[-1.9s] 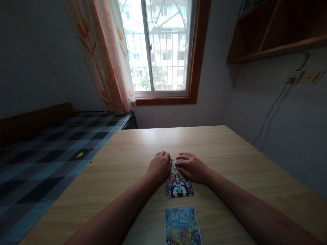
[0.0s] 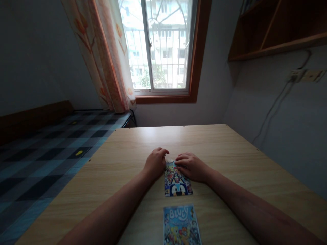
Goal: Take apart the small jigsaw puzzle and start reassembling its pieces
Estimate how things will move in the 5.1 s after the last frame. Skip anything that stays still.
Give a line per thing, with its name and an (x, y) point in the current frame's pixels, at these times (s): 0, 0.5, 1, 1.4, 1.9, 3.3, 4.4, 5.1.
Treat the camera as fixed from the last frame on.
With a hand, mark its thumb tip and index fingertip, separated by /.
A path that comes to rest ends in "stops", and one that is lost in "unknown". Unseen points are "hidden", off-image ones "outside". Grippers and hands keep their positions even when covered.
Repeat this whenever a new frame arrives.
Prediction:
left hand: (162, 157)/(169, 155) (152, 149)/(156, 147) (172, 162)/(172, 162) (160, 149)/(160, 152) (156, 149)/(157, 149) (170, 161)/(169, 162) (168, 163)/(170, 162) (170, 162)/(173, 161)
right hand: (178, 168)/(174, 167) (178, 169)/(174, 167) (178, 169)/(173, 167) (178, 169)/(174, 167) (179, 168)/(174, 167) (181, 162)/(179, 160) (180, 164)/(178, 161) (181, 162)/(179, 163)

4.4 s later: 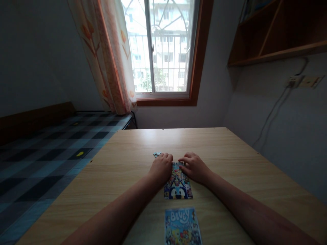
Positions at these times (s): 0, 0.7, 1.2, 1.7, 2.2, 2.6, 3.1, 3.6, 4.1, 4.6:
small blue puzzle piece: hidden hidden hidden hidden (175, 161) (170, 155) hidden hidden hidden hidden
left hand: (169, 165)/(171, 164) (171, 164)/(174, 163) (172, 164)/(173, 165) (174, 164)/(175, 165) (172, 161)/(174, 162) (168, 156)/(171, 156) (164, 156)/(167, 155) (163, 159)/(167, 162) (167, 157)/(169, 156) (168, 157)/(168, 159)
right hand: (181, 166)/(179, 163) (182, 164)/(180, 165) (182, 164)/(181, 167) (183, 163)/(181, 165) (183, 163)/(181, 164) (183, 162)/(181, 164) (184, 158)/(184, 160) (191, 159)/(186, 160) stops

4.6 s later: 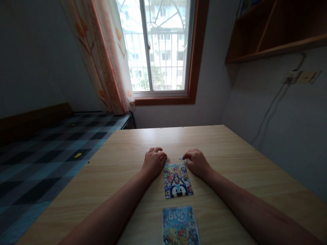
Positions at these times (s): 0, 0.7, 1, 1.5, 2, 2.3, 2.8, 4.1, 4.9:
light blue puzzle fragment: (182, 159) (183, 159) (178, 156) (176, 155) (175, 155) hidden hidden hidden hidden
left hand: (166, 156)/(166, 158) (162, 158)/(166, 158) (161, 157)/(166, 157) (165, 155)/(166, 155) (174, 163)/(178, 158) (172, 159)/(174, 157) (169, 155)/(169, 157) (168, 158)/(164, 151) (162, 155)/(163, 157)
right hand: (188, 158)/(183, 161) (189, 158)/(184, 161) (186, 160)/(180, 163) (183, 158)/(178, 156) (186, 152)/(181, 152) (186, 152)/(181, 153) (185, 153)/(180, 157) (178, 167)/(176, 167) (178, 167)/(176, 168)

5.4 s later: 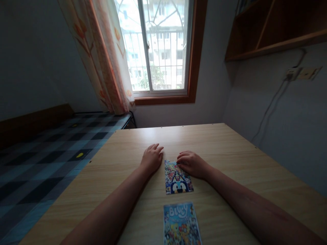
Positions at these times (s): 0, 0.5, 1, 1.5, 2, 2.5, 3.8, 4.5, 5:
left hand: (161, 153)/(163, 149) (159, 152)/(160, 152) (159, 149)/(160, 152) (159, 152)/(161, 152) (168, 157)/(166, 159) (170, 160)/(168, 160) (170, 160)/(168, 159) (169, 161)/(167, 159) (169, 158)/(168, 160)
right hand: (178, 165)/(177, 166) (179, 166)/(178, 166) (179, 165)/(177, 166) (179, 165)/(177, 166) (182, 161)/(179, 162) (182, 161)/(179, 162) (180, 161)/(181, 159) stops

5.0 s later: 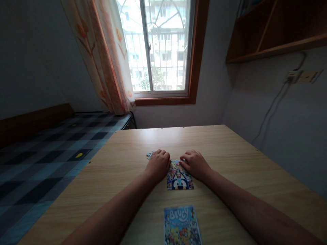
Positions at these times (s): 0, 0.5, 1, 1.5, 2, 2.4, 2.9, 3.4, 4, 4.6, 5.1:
left hand: (170, 160)/(169, 161) (159, 152)/(159, 154) (167, 157)/(167, 156) (173, 164)/(169, 162) (173, 164)/(170, 160) (171, 161)/(173, 161) (169, 158)/(171, 160) (165, 157)/(166, 159) (169, 159)/(169, 161) (176, 166)/(173, 166) (176, 166)/(174, 165)

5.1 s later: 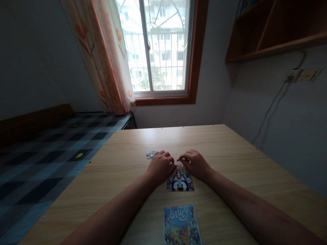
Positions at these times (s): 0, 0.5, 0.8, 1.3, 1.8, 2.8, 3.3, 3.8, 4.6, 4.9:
small multicolored puzzle piece: hidden hidden hidden hidden hidden (176, 159) (172, 156) (161, 152) hidden hidden
left hand: (176, 166)/(174, 165) (177, 162)/(175, 164) (164, 151)/(164, 154) (161, 152)/(160, 154) (175, 163)/(177, 157) (174, 161)/(175, 160) (170, 158)/(171, 156) (160, 153)/(161, 150) (172, 161)/(175, 158) (167, 156)/(168, 154)
right hand: (181, 159)/(180, 161) (179, 162)/(178, 163) (181, 160)/(180, 158) (181, 160)/(183, 162) (180, 163)/(179, 157) (179, 160)/(179, 155) (180, 158)/(180, 156) (186, 155)/(184, 156) (184, 154)/(178, 155) (187, 150)/(182, 156)

